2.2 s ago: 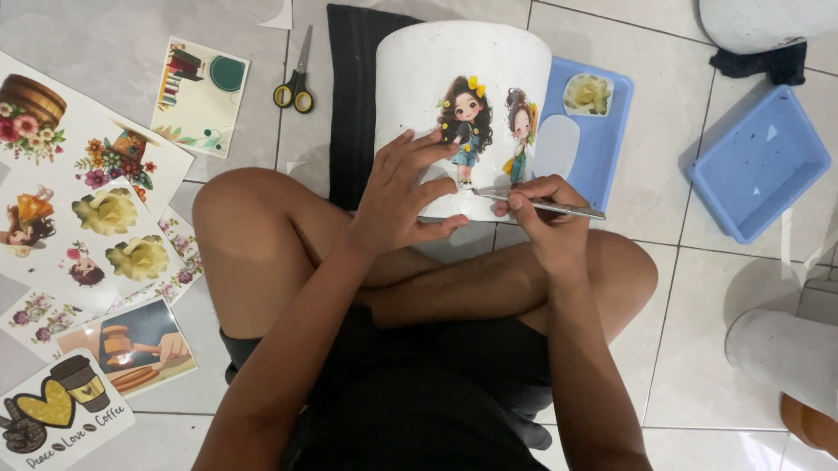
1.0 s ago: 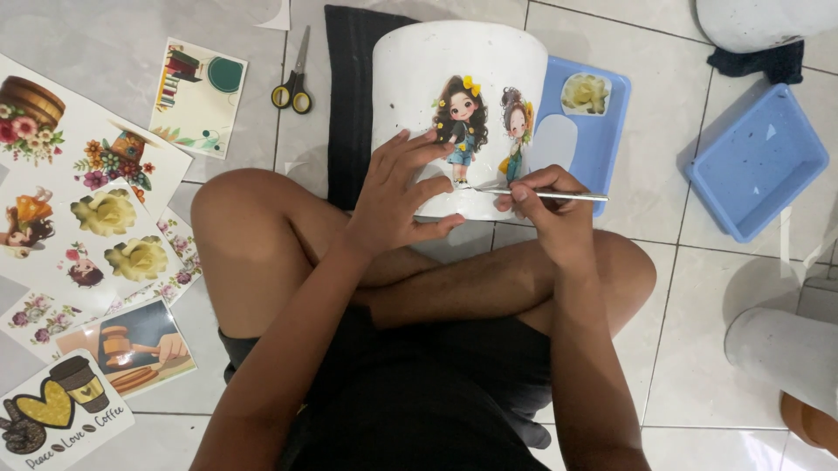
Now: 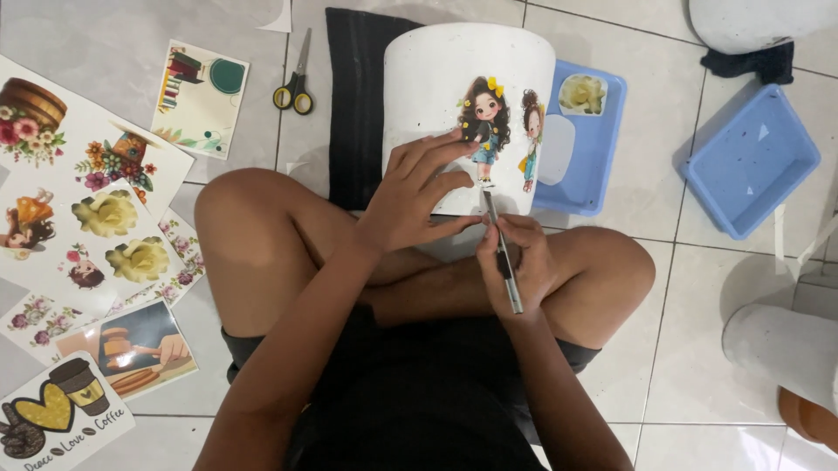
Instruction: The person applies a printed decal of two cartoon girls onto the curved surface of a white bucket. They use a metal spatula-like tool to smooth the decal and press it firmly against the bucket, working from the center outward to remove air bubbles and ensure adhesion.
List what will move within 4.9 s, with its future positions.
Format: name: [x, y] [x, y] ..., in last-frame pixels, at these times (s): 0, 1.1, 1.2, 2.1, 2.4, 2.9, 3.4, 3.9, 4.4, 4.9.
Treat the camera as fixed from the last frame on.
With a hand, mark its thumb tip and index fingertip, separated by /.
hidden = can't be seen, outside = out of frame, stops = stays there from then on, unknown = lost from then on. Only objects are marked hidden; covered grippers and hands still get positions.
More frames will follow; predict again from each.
white bucket with cartoon girl decals: [467, 120] [469, 120] [469, 117] [458, 117] [456, 117] [459, 137] stops
slim metal craft knife: [503, 251] [479, 252] [481, 259] [505, 247] [530, 238] [558, 231] [560, 221] [595, 205] [607, 193] [604, 194]
left hand: [484, 217]/[475, 185] [489, 216]/[481, 181] [489, 216]/[478, 181] [469, 213]/[453, 183] [463, 211]/[462, 184] [481, 240]/[488, 232] [487, 250]/[487, 242] outside outside outside
right hand: [491, 226]/[501, 224] [479, 224]/[484, 226] [480, 229]/[484, 231] [497, 222]/[503, 220] [521, 217]/[528, 214] [559, 205]/[550, 212] [563, 191]/[549, 195] [599, 183]/[585, 177] [619, 169]/[600, 165] [615, 171]/[593, 166]

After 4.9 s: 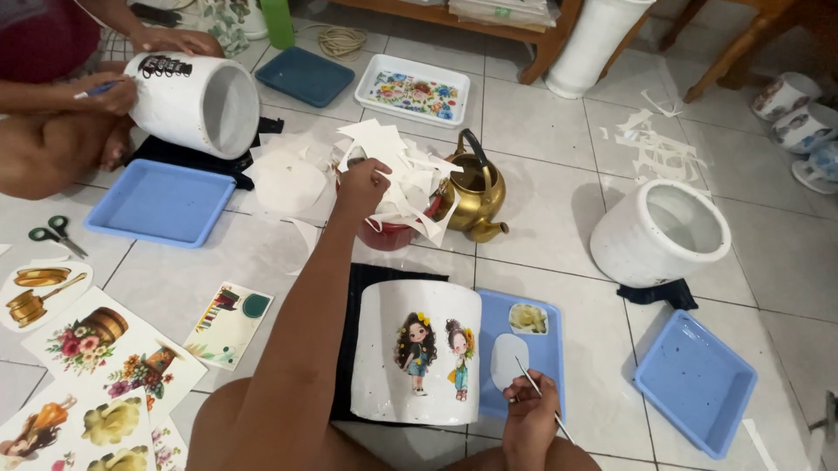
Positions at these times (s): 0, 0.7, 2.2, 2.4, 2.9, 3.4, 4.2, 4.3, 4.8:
slim metal craft knife: [543, 399] [537, 398] [531, 395] [527, 392] [527, 415] [482, 414] [478, 412] stops
left hand: [378, 180]/[388, 176] [384, 168]/[387, 157] [382, 200]/[392, 192] [384, 292]/[390, 268] [422, 433]/[416, 373] [441, 437]/[432, 366] [438, 433]/[423, 364] stops
right hand: [547, 378]/[530, 375] [540, 377]/[524, 374] [531, 373]/[524, 367] [523, 370]/[517, 364] [511, 392]/[506, 384] [457, 397]/[458, 395] [448, 399]/[452, 396] [449, 399]/[452, 397] [454, 396]/[456, 393]

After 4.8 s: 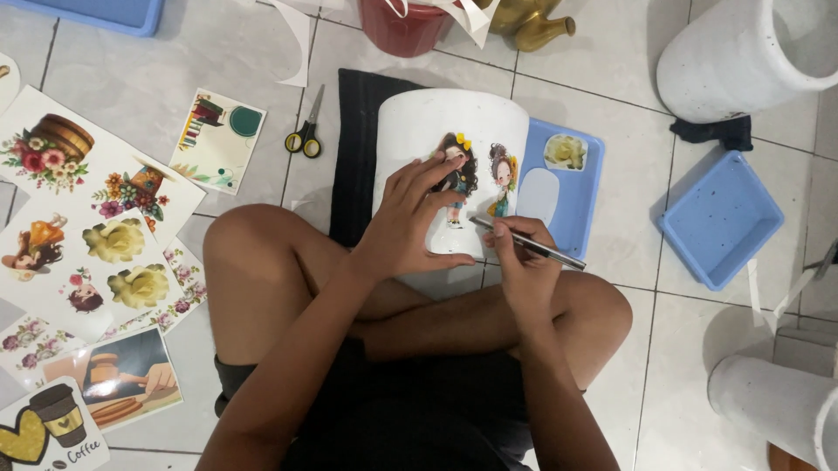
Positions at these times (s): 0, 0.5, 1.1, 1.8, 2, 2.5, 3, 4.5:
slim metal craft knife: [528, 242] [504, 256] [494, 256] [463, 269] [464, 271] [477, 272] [474, 268] [487, 274]
left hand: [482, 265]/[467, 200] [481, 264]/[459, 206] [477, 256]/[460, 206] [467, 245]/[468, 206] [468, 246]/[468, 205] [480, 254]/[467, 212] stops
right hand: [499, 229]/[499, 227] [488, 235]/[490, 224] [483, 233]/[484, 224] [460, 247]/[470, 235] [461, 249]/[470, 237] [469, 250]/[478, 234] [465, 246]/[475, 231] [472, 256]/[479, 237]

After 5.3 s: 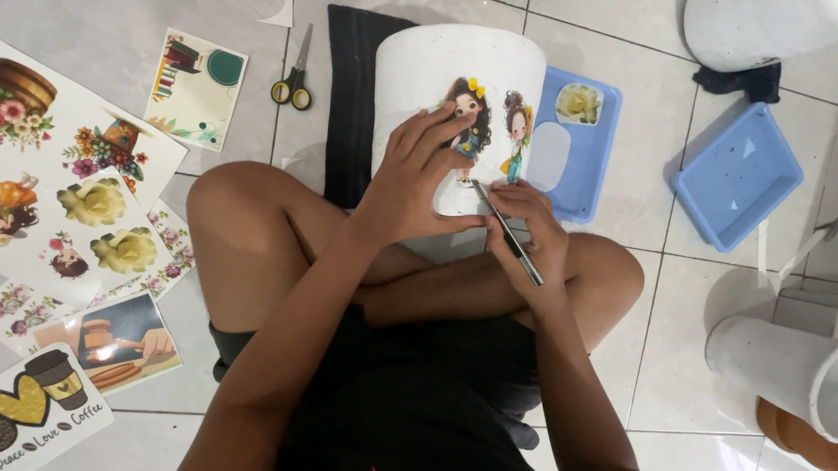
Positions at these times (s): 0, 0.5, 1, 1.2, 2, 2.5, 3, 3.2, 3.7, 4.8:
slim metal craft knife: [507, 233] [507, 233] [504, 233] [506, 234] [514, 234] [514, 236] [515, 238] [515, 238] [557, 223] [507, 206]
right hand: [487, 217]/[492, 196] [489, 215]/[493, 192] [485, 216]/[489, 197] [486, 216]/[491, 198] [494, 217]/[496, 199] [493, 217]/[496, 201] [494, 216]/[497, 203] [494, 217]/[498, 203] [545, 205]/[546, 191] [489, 188]/[490, 176]

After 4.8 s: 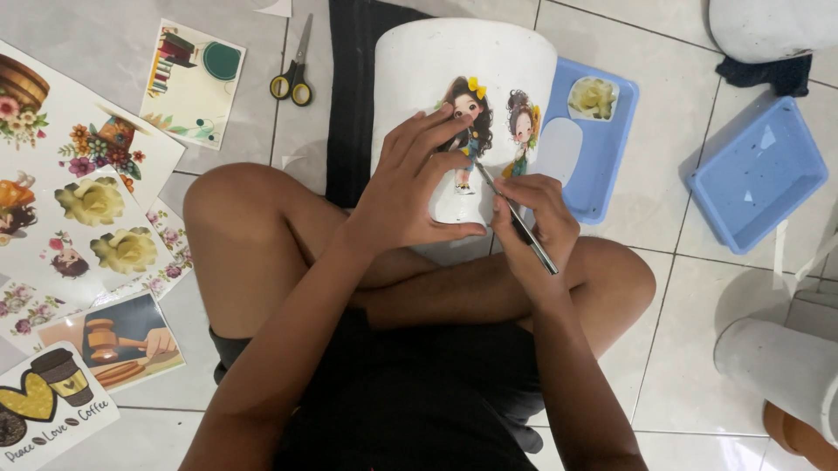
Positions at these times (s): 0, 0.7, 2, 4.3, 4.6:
slim metal craft knife: [516, 217] [506, 222] [563, 307] hidden hidden
left hand: [495, 233]/[472, 163] [495, 231]/[473, 164] [376, 360]/[357, 327] [183, 301]/[190, 274] [210, 284]/[198, 248]
right hand: [497, 198]/[499, 185] [488, 201]/[493, 191] [558, 280]/[569, 258] unknown

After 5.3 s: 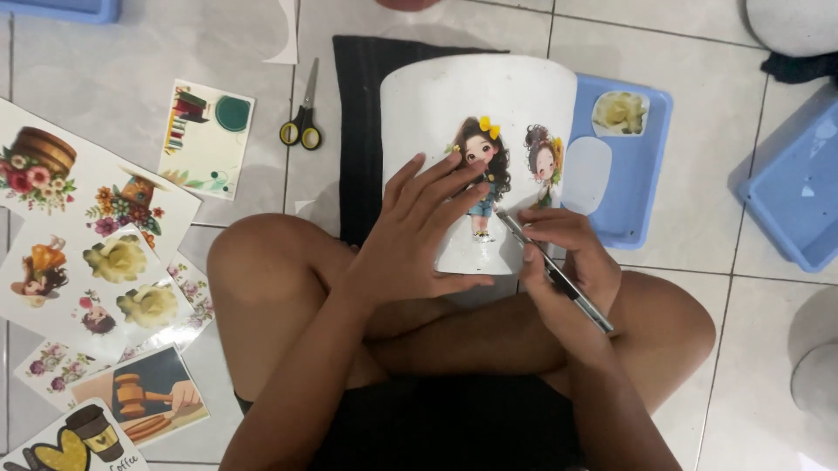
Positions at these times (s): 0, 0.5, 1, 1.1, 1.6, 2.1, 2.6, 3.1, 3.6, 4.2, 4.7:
slim metal craft knife: [554, 271] [549, 270] [548, 267] [546, 265] [550, 261] [546, 262] [550, 264] [547, 267] [549, 274] [622, 232] [588, 194]
left hand: [501, 279]/[486, 189] [500, 278]/[483, 187] [503, 275]/[487, 194] [501, 276]/[486, 199] [499, 278]/[480, 201] [499, 279]/[480, 212] [494, 276]/[485, 221] [493, 279]/[477, 208] [495, 279]/[477, 207] [492, 282]/[494, 219] [492, 285]/[493, 232]
right hand: [528, 244]/[528, 236] [518, 242]/[525, 238] [521, 240]/[526, 237] [518, 241]/[521, 234] [518, 241]/[522, 234] [517, 243]/[517, 238] [514, 245]/[515, 240] [514, 244]/[520, 236] [516, 244]/[524, 244] [597, 214]/[584, 215] [544, 199]/[556, 195]

